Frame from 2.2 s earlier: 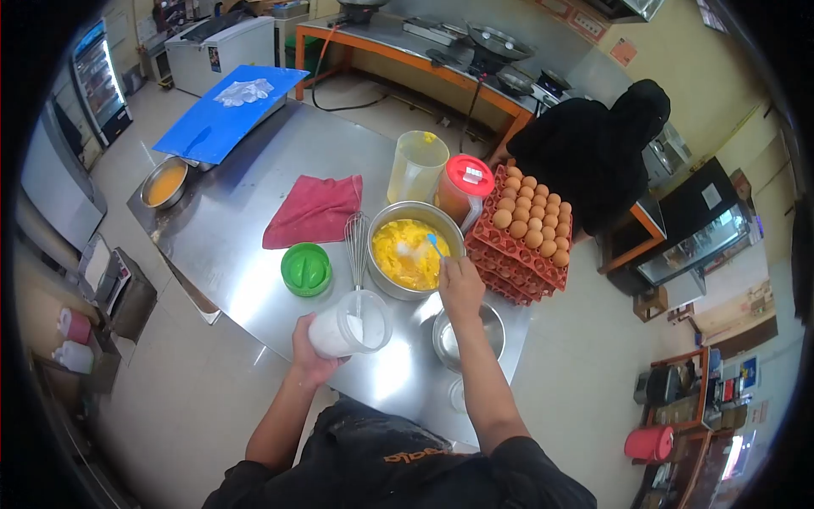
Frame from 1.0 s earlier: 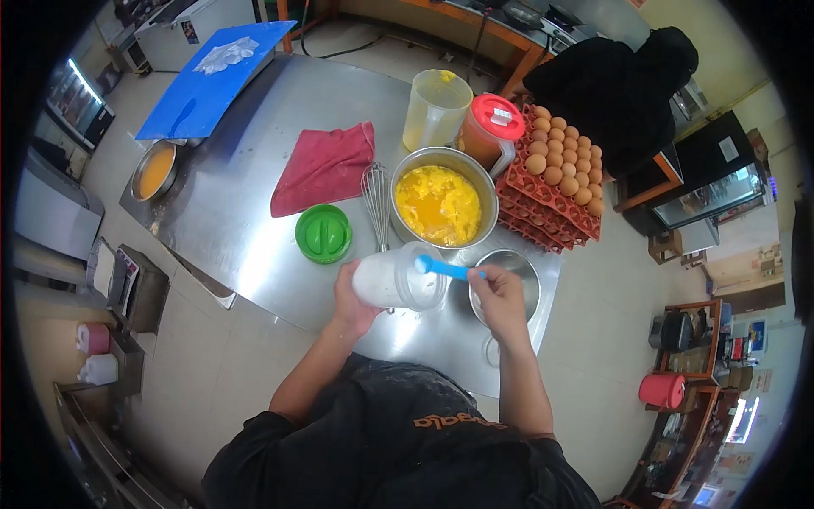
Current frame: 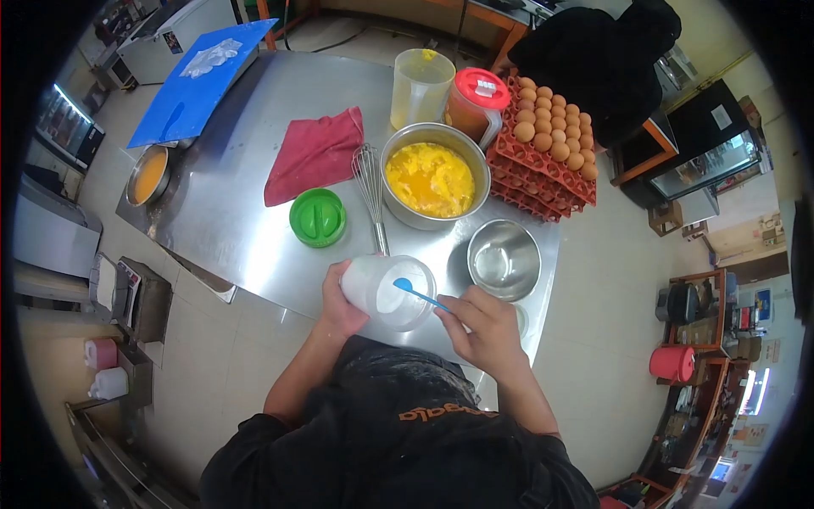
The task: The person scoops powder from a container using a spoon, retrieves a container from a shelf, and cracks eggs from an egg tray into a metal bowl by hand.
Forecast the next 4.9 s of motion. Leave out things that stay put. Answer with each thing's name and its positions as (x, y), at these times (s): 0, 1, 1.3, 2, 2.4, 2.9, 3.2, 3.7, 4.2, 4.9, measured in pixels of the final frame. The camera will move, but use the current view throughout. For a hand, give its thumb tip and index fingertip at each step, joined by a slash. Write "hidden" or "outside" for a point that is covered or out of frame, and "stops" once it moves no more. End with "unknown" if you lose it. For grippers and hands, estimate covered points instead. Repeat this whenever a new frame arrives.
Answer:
translucent plastic powder container: (388, 291) (443, 319) (435, 273) (268, 171) (257, 169) (275, 174) (288, 180) (288, 162) (262, 164) (276, 169)
blue measuring spoon: (417, 293) (500, 336) (481, 285) (433, 33) (404, 41) (258, 142) (278, 161) (347, 97) (396, 42) (273, 150)
left hand: (346, 260)/(381, 255) (378, 295)/(412, 288) (375, 249)/(410, 248) (252, 177)/(289, 175) (243, 178)/(276, 172) (266, 169)/(299, 167) (273, 175)/(304, 174) (269, 167)/(305, 168) (247, 172)/(282, 168) (257, 171)/(289, 167)
right hand: (442, 314)/(445, 304) (488, 305)/(483, 319) (487, 267)/(480, 282) (464, 45)/(458, 57) (435, 52)/(434, 61) (297, 179)/(299, 172) (314, 180)/(319, 196) (400, 103)/(397, 122) (421, 59)/(424, 65) (318, 162)/(321, 180)

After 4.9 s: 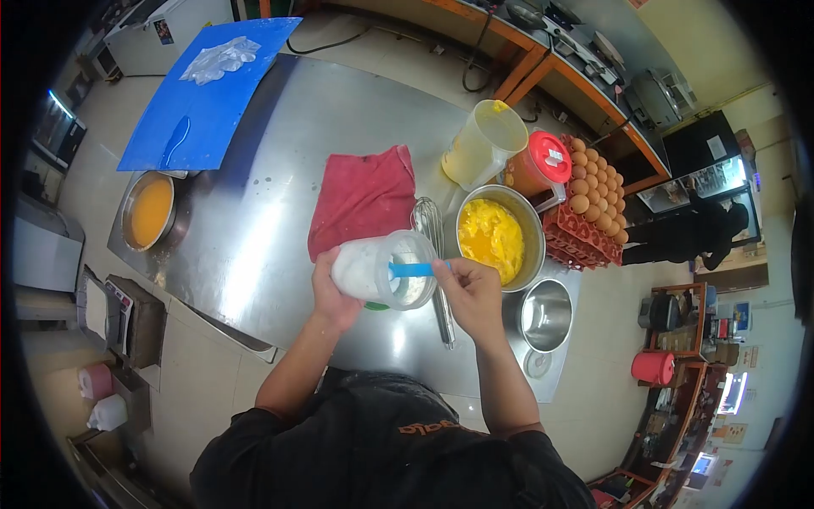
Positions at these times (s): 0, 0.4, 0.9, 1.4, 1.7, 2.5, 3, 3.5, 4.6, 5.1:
translucent plastic powder container: (384, 270) (377, 266) (372, 310) (490, 395) (457, 394) (387, 350) (364, 339) (373, 329) stops
blue measuring spoon: (410, 270) (525, 176) (535, 188) (505, 404) (472, 398) (395, 348) (359, 343) (377, 336) stops
clear round lid: (538, 363) (538, 363) (538, 363) (538, 363) (538, 363) (474, 384) (409, 333) (409, 333) hidden hidden
left hand: (331, 247)/(366, 240) (325, 251)/(364, 241) (326, 289)/(364, 282) (471, 375)/(498, 383) (423, 404)/(450, 373) (390, 385)/(377, 328) (387, 347)/(349, 327) (475, 333)/(459, 330) (640, 255)/(636, 254) (617, 218)/(611, 220)
right hand: (436, 265)/(436, 282) (559, 190)/(546, 211) (554, 201)/(543, 213) (542, 441)/(558, 418) (519, 464)/(525, 452) (470, 410)/(489, 381) (452, 385)/(461, 359) (581, 410)/(593, 401) (639, 332)/(636, 335) (693, 208)/(693, 208)

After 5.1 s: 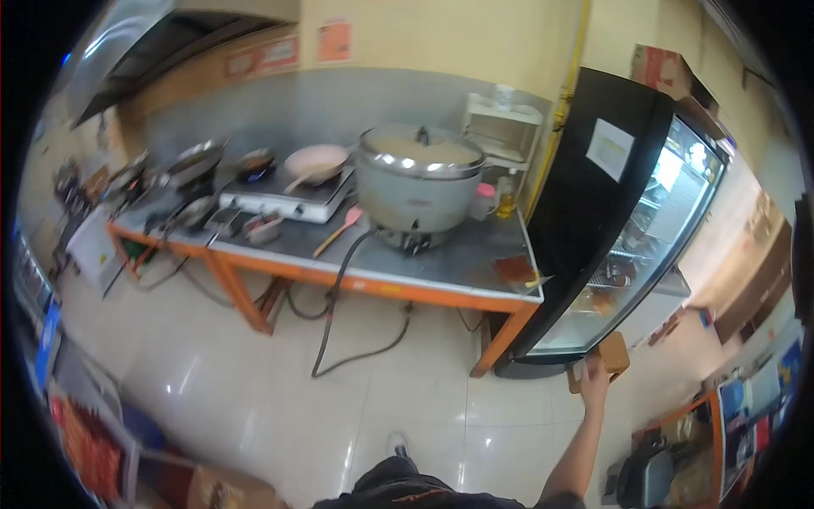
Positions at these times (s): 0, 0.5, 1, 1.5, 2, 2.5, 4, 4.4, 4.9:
clear screw-top powder jar: (504, 98) (504, 98) (503, 82) (458, 211) (339, 495) outside hidden hidden hidden
white jar lid: (505, 88) (505, 88) (500, 75) (438, 211) (313, 477) hidden hidden hidden hidden

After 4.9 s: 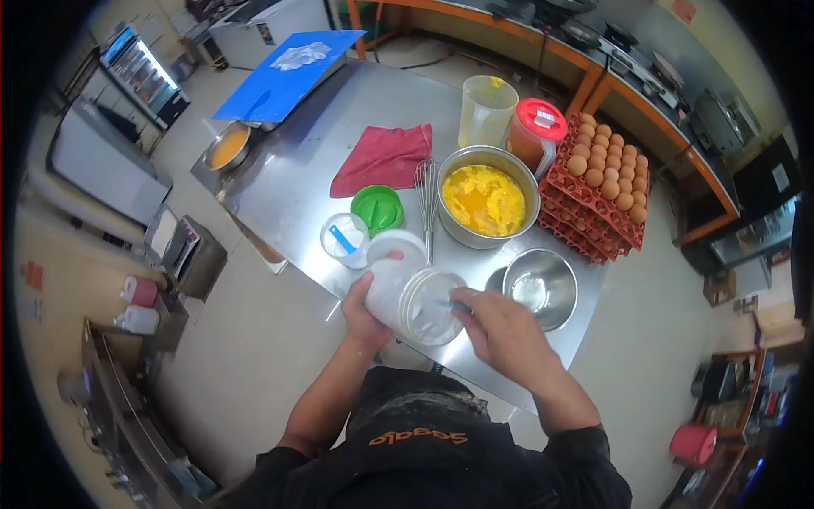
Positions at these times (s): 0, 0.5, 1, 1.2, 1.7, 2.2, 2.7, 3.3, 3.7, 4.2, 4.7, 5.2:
clear screw-top powder jar: (413, 302) (368, 151) (402, 110) (422, 80) (359, 91) (304, 130) (307, 143) (330, 150) (347, 142) (341, 134) (330, 140) (333, 154)
white jar lid: (396, 249) (361, 113) (391, 85) (405, 65) (369, 81) (334, 100) (302, 120) (321, 122) (337, 116) (332, 113) (321, 121) (337, 125)
powder-coated blue spoon: (449, 307) (385, 164) (422, 111) (458, 69) (486, 83) (494, 90) (324, 122) (346, 144) (364, 139) (483, 58) (483, 93) (346, 180)
left hand: (365, 273)/(398, 255) (351, 133)/(381, 135) (383, 97)/(410, 106) (401, 74)/(427, 83) (340, 94)/(364, 98) (286, 135)/(311, 134) (292, 139)/(322, 136) (312, 143)/(340, 140) (326, 137)/(352, 135) (317, 135)/(341, 132) (306, 143)/(330, 140) (319, 148)/(351, 148)
right hand: (463, 319)/(457, 301) (380, 167)/(384, 164) (437, 107)/(437, 112) (478, 73)/(478, 78) (486, 95)/(489, 94) (497, 97)/(500, 102) (337, 122)/(345, 119) (348, 143)/(355, 144) (369, 139)/(374, 139) (492, 67)/(499, 68) (496, 97)/(498, 101) (323, 141)/(368, 104)

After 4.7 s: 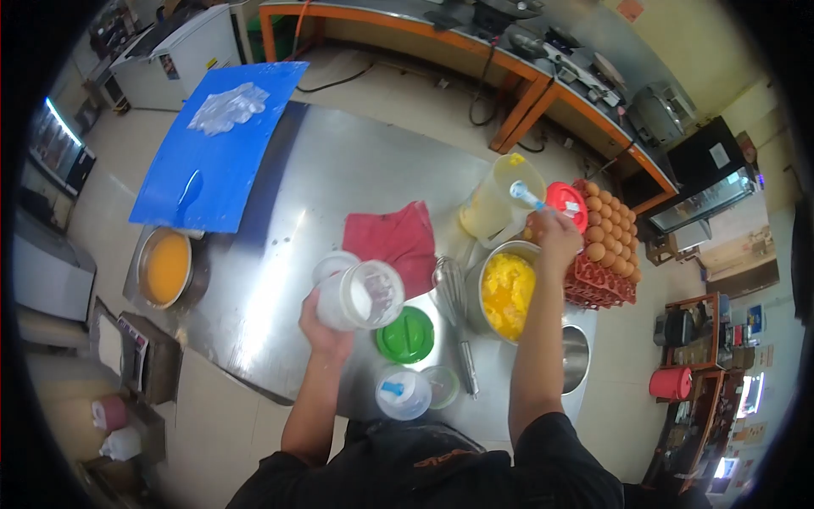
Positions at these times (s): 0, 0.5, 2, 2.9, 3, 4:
clear round lid: (440, 386) (440, 386) (440, 386) (470, 427) (468, 437) (414, 397)
clear screw-top powder jar: (360, 296) (409, 348) (487, 451) (469, 439) (469, 438) (444, 409)
white jar lid: (334, 267) (411, 315) (525, 478) (481, 451) (482, 449) (456, 418)
powder-coated blue spoon: (528, 197) (426, 368) hidden hidden hidden hidden
left hand: (309, 290)/(334, 271) (373, 334)/(414, 321) (473, 449)/(470, 427) (467, 446)/(469, 413) (469, 453)/(467, 428) (508, 476)/(513, 479)
right hand: (548, 209)/(545, 209) (486, 414)/(530, 351) (498, 488)/(531, 471) (464, 461)/(486, 441) (463, 459)/(485, 440) (530, 489)/(554, 476)

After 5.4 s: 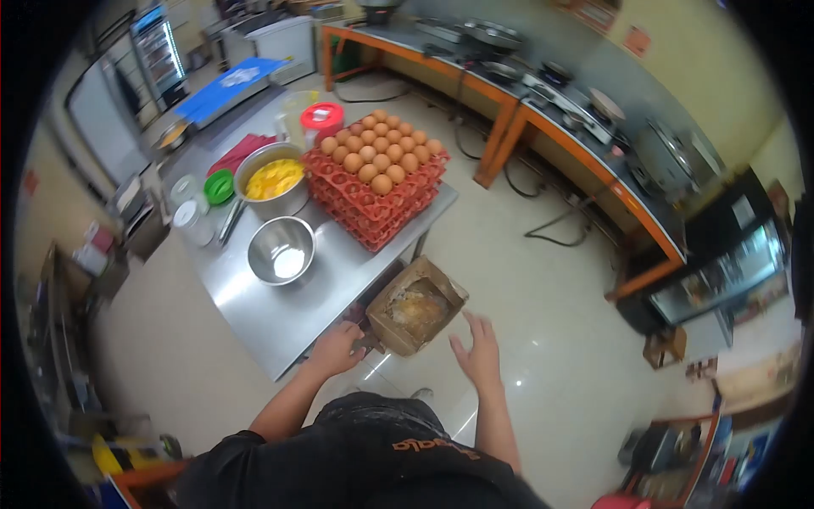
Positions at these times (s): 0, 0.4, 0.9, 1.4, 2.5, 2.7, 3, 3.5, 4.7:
small steel bowl: (281, 249) (281, 249) (283, 251) (304, 271) (304, 263) stops
brown egg: (382, 185) (382, 179) (440, 225) (411, 249) (306, 248) (303, 256) (301, 261) (400, 264) hidden
brown egg: (396, 174) (396, 174) (396, 174) (396, 174) (396, 174) (396, 174) (396, 174) (396, 174) (420, 234)
left hand: (363, 350)/(359, 336) (288, 325)/(278, 320) (269, 275)/(254, 268) (282, 297)/(268, 286) (296, 259)/(299, 234) (288, 266)/(292, 244) (283, 267)/(291, 245) (342, 272)/(339, 236) (306, 256)/(304, 235)
right hand: (452, 339)/(466, 315) (372, 189)/(378, 168) (442, 214)/(433, 211) (398, 248)/(414, 237) (293, 254)/(290, 241) (295, 266)/(287, 249) (298, 265)/(294, 244) (404, 244)/(421, 233) (409, 235)/(422, 228)

